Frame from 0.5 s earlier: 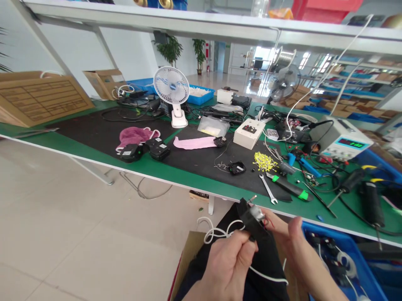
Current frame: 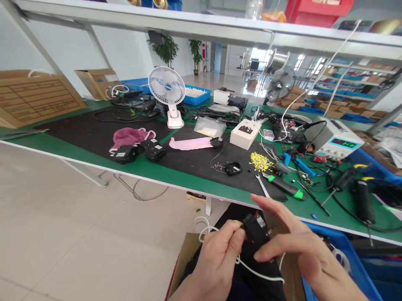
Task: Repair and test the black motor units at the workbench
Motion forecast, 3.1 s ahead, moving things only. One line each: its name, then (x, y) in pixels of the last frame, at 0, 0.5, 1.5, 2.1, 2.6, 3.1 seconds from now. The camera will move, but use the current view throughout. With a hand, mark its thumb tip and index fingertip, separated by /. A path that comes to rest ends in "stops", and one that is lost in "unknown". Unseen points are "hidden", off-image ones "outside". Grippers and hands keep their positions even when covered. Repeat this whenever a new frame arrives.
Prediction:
black motor unit with silver motor: (257, 230) (259, 236) (252, 216) (275, 253) (338, 242) (317, 237)
white cable with red and black leads: (210, 232) (218, 234) (242, 265) (215, 234) (231, 239) (239, 240)
left hand: (242, 234)/(247, 247) (249, 251)/(253, 269) (237, 220)/(243, 237) (263, 255)/(260, 285) (206, 225)/(213, 237) (224, 228)/(230, 232)
right hand: (305, 266)/(263, 261) (266, 275)/(251, 215) (273, 265)/(272, 246) (260, 269)/(256, 255) (339, 220)/(313, 211) (311, 205)/(289, 212)

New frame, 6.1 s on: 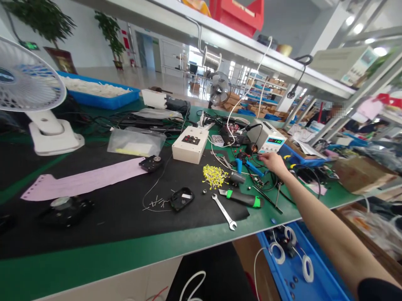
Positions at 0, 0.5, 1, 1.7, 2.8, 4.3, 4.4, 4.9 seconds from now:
small black cable grommet: hidden hidden (271, 212) outside outside outside outside outside
right hand: (259, 157)/(262, 157) (251, 158)/(255, 157) (274, 215)/(270, 208) outside outside outside outside outside

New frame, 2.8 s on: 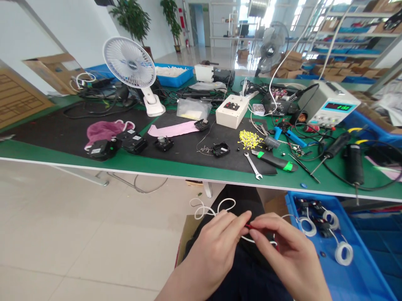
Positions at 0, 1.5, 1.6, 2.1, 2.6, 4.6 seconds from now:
white cable with red and black leads: (214, 209) (214, 208) (214, 208) (215, 206) (215, 205) (140, 138)
small black cable grommet: (249, 226) (244, 232) (241, 234) (241, 231) (241, 226) hidden
left hand: (239, 233)/(253, 216) (232, 240)/(240, 232) (229, 238)/(237, 241) (227, 233)/(238, 236) (233, 231)/(242, 228) (101, 6)/outside
right hand: (253, 234)/(251, 228) (249, 236)/(249, 238) (250, 241)/(247, 243) (252, 240)/(248, 242) (250, 231)/(248, 231) (197, 126)/(201, 124)

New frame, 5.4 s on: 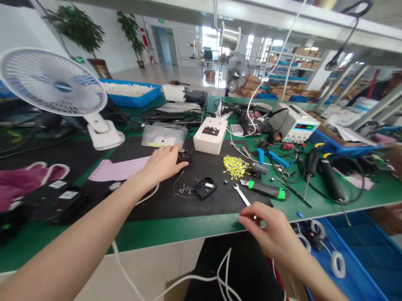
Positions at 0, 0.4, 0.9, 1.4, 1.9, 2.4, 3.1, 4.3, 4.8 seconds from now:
black gearbox unit with white cam: (183, 156) (180, 145) (231, 209) (233, 214) (233, 218) (230, 214) stops
small green circuit board: hidden hidden (287, 172) (264, 206) (239, 212) (236, 211) stops
left hand: (187, 162)/(182, 148) (192, 155)/(173, 135) (236, 213)/(227, 192) (229, 229)/(224, 203) (236, 229)/(222, 207) (234, 228)/(218, 205) (230, 227)/(217, 202) (231, 219)/(230, 206) (232, 221)/(231, 206)
right hand: (243, 217)/(244, 220) (294, 197)/(292, 197) (289, 176)/(291, 178) (277, 222)/(274, 218) (248, 224)/(247, 223) (242, 226)/(237, 222) (243, 226)/(236, 216) (244, 218)/(244, 211) (245, 223)/(245, 216)

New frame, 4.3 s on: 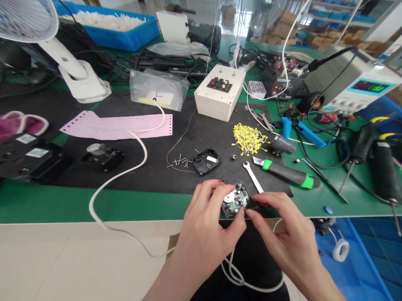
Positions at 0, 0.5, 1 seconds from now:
right hand: (252, 210)/(254, 201) (253, 216)/(254, 209) (254, 220)/(254, 215)

